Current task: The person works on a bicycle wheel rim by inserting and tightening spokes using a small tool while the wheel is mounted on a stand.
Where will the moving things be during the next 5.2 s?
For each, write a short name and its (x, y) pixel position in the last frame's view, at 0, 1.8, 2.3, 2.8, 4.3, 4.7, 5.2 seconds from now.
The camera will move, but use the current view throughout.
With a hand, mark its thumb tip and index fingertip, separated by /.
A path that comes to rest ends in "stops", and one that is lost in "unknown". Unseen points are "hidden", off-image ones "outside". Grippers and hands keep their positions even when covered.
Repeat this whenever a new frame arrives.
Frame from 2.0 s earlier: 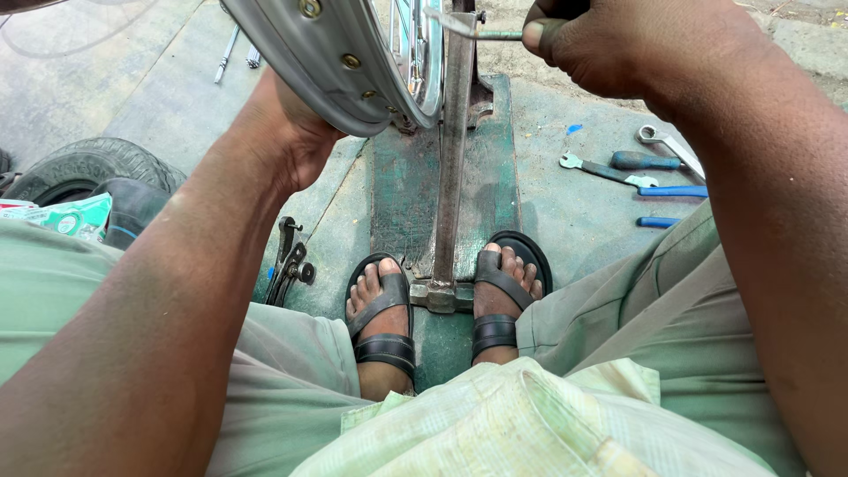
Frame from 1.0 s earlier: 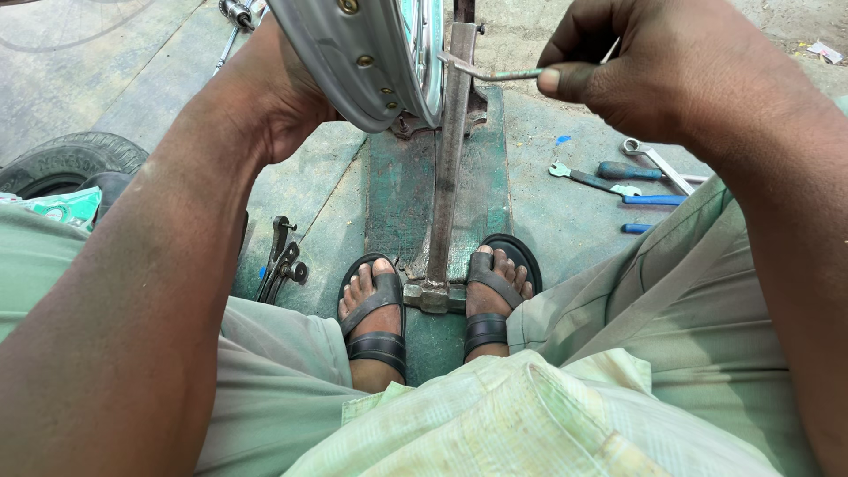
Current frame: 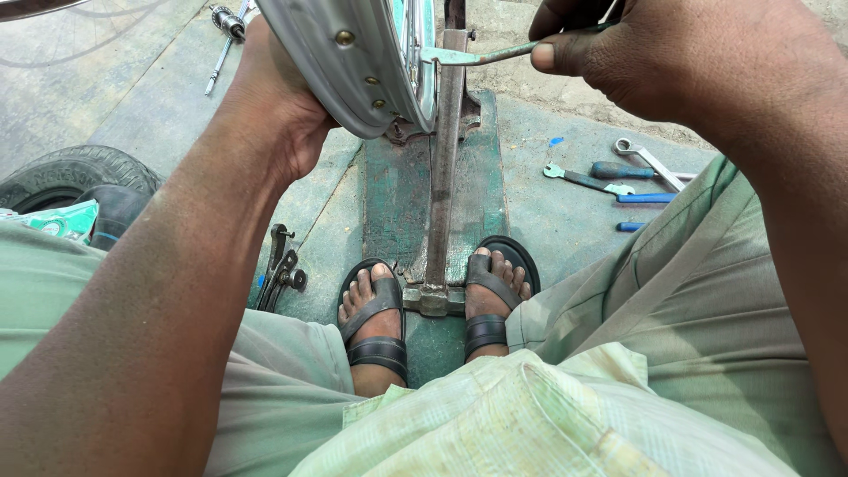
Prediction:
bent metal spoke tool: (493, 56) hidden hidden (409, 46) (446, 77) (495, 55) (489, 84)
left hand: (342, 35)/(363, 38) (331, 49)/(364, 50) (339, 43)/(366, 49) (329, 37)/(350, 49) (361, 57)/(363, 70) (329, 68)/(353, 72) (349, 75)/(371, 78)

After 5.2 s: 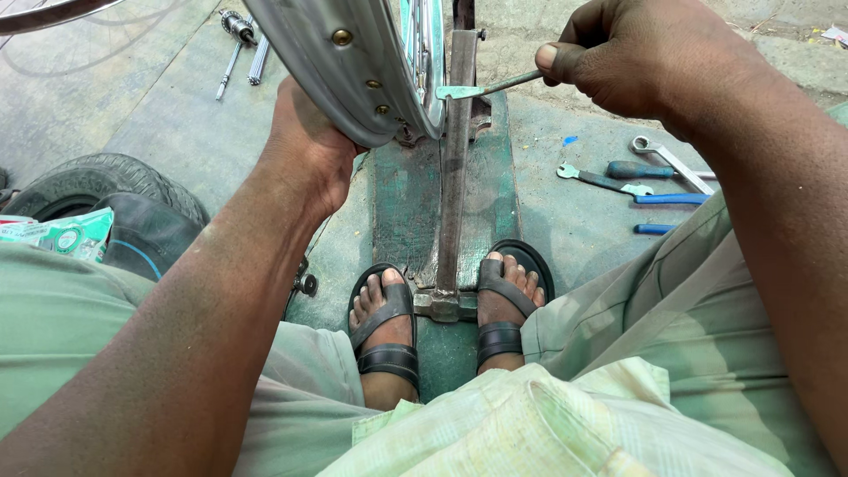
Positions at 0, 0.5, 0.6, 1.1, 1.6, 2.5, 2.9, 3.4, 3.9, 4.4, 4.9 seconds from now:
silver spoked wheel rim: (350, 69) (359, 69) (355, 68) (352, 68) (356, 70) (365, 64) (356, 70) (358, 74) (367, 78) (368, 73) (353, 89)
bent metal spoke tool: (498, 86) (506, 85) (502, 83) (502, 88) (502, 98) (457, 67) (419, 94) (430, 86) (431, 89) (416, 85) (424, 74)
left hand: (353, 80)/(375, 83) (341, 78)/(355, 78) (324, 76)/(348, 79) (339, 68)/(350, 58) (361, 69)/(363, 59) (358, 65)/(393, 76) (347, 76)/(365, 95) (343, 61)/(358, 65) (352, 50)/(370, 66) (348, 51)/(360, 50) (313, 46)/(339, 54)
right hand: (548, 55)/(569, 72) (549, 54)/(572, 67) (551, 54)/(573, 67) (549, 59)/(574, 70) (543, 72)/(568, 75) (484, 56)/(515, 51) (444, 87)/(468, 91) (458, 77)/(483, 77) (445, 79)/(473, 76) (429, 82)/(449, 83) (435, 72)/(463, 75)

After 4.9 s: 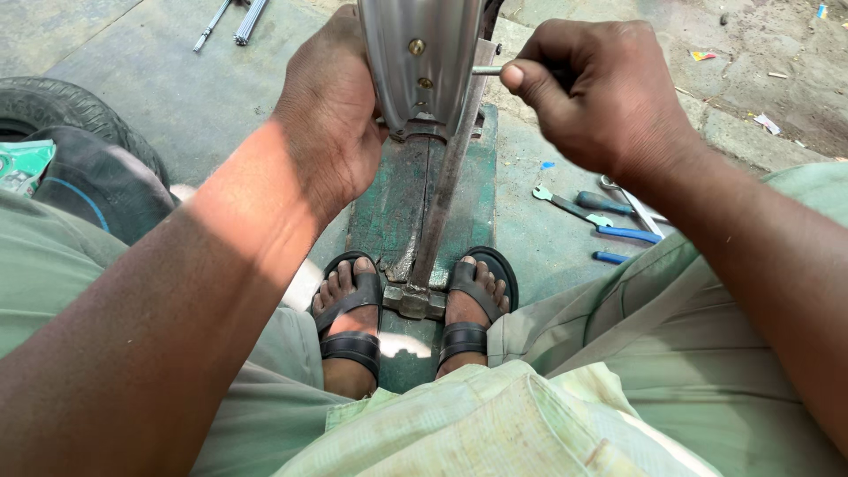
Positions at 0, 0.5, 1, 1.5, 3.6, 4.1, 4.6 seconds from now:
silver spoked wheel rim: (420, 66) (413, 51) (444, 40) (436, 42) (433, 111) (427, 107) (422, 103)
bent metal spoke tool: (488, 70) (478, 81) (478, 82) (538, 118) (453, 309) stops
left hand: (395, 14)/(414, 29) (394, 16)/(410, 28) (425, 19)/(441, 34) (418, 45)/(419, 52) outside unknown
right hand: (502, 70)/(522, 80) (491, 75)/(496, 98) (498, 85)/(504, 111) (589, 117)/(601, 134) (477, 291)/(494, 281) (472, 290)/(494, 283) (476, 290)/(500, 284)

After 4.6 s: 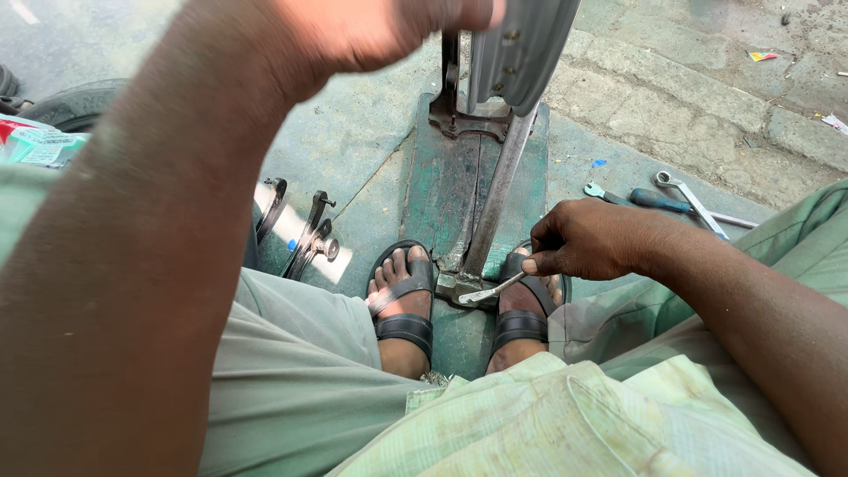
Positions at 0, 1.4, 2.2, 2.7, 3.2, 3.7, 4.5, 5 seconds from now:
silver spoked wheel rim: (522, 56) (540, 56) (540, 56) (540, 56) (540, 56) (554, 56) (541, 57) (546, 62)
bent metal spoke tool: (496, 289) (462, 273) (489, 290) (477, 282) (482, 320) (486, 326) stops
left hand: (479, 35)/(467, 6) (414, 210)/(431, 184) (469, 282)/(462, 257) (494, 263)/(472, 253) (444, 54)/(441, 43) (480, 105)/(475, 72) (478, 94)/(462, 60) (483, 98)/(468, 68)
right hand: (523, 272)/(545, 268) (489, 291)/(464, 262) (496, 275)/(479, 282) (473, 303)/(486, 272) (487, 354)/(498, 318) (488, 361)/(490, 320) (489, 360)/(490, 320) (491, 367)/(487, 322)

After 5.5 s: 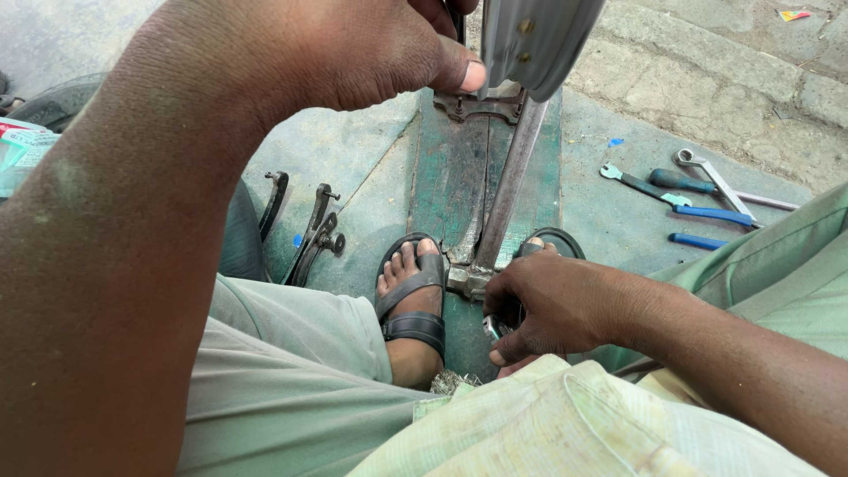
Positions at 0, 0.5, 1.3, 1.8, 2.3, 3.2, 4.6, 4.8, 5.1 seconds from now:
silver spoked wheel rim: (538, 46) (543, 43) (530, 40) (532, 46) (538, 45) (475, 46) (480, 61) (484, 58) (478, 54)
bent metal spoke tool: (492, 327) (490, 333) (485, 329) (488, 331) (489, 326) (624, 92) hidden (599, 46) (555, 27)
left hand: (479, 75)/(459, 52) (489, 76)/(474, 31) (445, 72)/(436, 50) (451, 63)/(439, 44) (495, 79)/(497, 54) outside outside/(464, 20) outside/(480, 22) (485, 13)/(472, 34)
right hand: (493, 366)/(498, 323) (492, 371)/(495, 326) (490, 367)/(494, 326) (493, 371)/(496, 329) (493, 366)/(498, 323) (618, 127)/(646, 113) unknown

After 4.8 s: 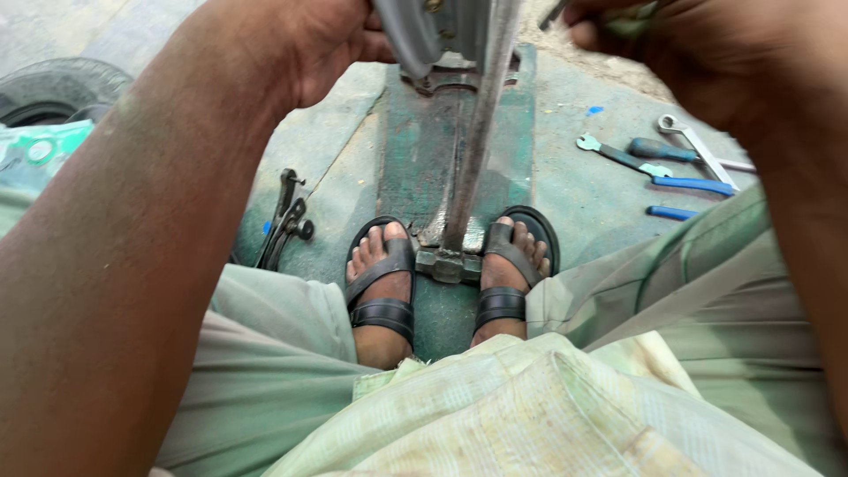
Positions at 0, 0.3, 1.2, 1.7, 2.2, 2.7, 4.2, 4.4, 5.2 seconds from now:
silver spoked wheel rim: (431, 34) (422, 32) (410, 26) (416, 26) (410, 28) (412, 26) (421, 31) (421, 31) (397, 9)
bent metal spoke tool: (556, 13) outside outside (522, 39) (509, 40) (493, 7) (480, 32) (484, 30) (489, 24)
right hand: (548, 17)/(562, 15) (479, 26)/(478, 30) (457, 13)/(460, 9) (475, 10)/outside (477, 19)/(472, 3) (472, 40)/(469, 14) (457, 62)/(463, 25) (454, 59)/(466, 25) (474, 57)/(474, 20)

